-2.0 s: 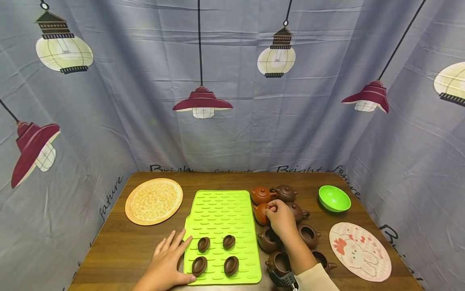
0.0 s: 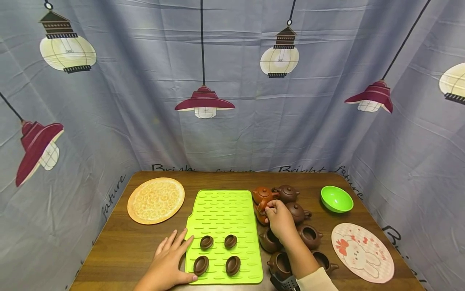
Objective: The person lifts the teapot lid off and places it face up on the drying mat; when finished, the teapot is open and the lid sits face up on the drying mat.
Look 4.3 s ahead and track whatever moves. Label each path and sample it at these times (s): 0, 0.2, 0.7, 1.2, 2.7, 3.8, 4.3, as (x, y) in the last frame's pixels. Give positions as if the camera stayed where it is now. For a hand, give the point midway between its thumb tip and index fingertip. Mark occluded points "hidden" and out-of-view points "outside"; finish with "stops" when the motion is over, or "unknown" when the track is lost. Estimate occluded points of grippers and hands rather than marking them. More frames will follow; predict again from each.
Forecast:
orange clay teapot lid: (263, 206) (260, 206) (250, 206) (236, 208) (209, 219) stops
right hand: (271, 208) (269, 208) (257, 208) (243, 210) (216, 221) (223, 221) (238, 213)

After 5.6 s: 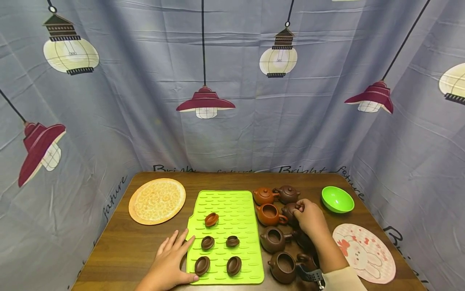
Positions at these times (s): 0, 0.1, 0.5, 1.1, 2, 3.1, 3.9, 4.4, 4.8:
dark brown teapot lid: (294, 209) (294, 209) (294, 209) (294, 206) (266, 206) (234, 210) (230, 220) stops
right hand: (301, 209) (302, 209) (301, 209) (304, 207) (274, 207) (242, 212) (238, 222) (240, 222) (248, 210)

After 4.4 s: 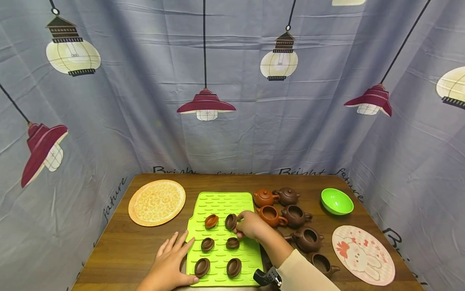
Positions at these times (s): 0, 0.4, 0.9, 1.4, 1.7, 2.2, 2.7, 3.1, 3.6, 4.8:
small orange clay teapot lid: (264, 193) (264, 193) (264, 193) (264, 193) (263, 193) (264, 192) (255, 188) (241, 190) (222, 194) (211, 205)
right hand: (240, 224) (248, 212) (266, 190) (268, 191) (269, 194) (269, 193) (261, 187) (247, 190) (228, 195) (221, 208)

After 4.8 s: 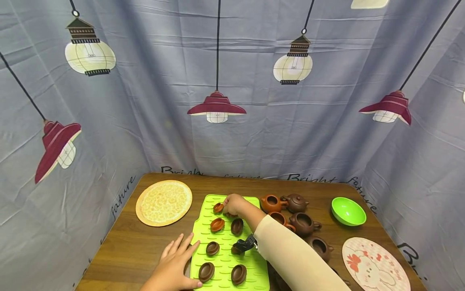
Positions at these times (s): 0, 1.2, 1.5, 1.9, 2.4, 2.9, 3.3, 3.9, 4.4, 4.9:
small dark brown teapot lid: (296, 198) hidden hidden (296, 199) (297, 199) (294, 197) (286, 196) (265, 193) (245, 198) (238, 203)
right hand: (227, 211) (289, 192) (301, 193) (304, 199) (304, 199) (303, 196) (294, 196) (272, 194) (252, 199) (245, 205)

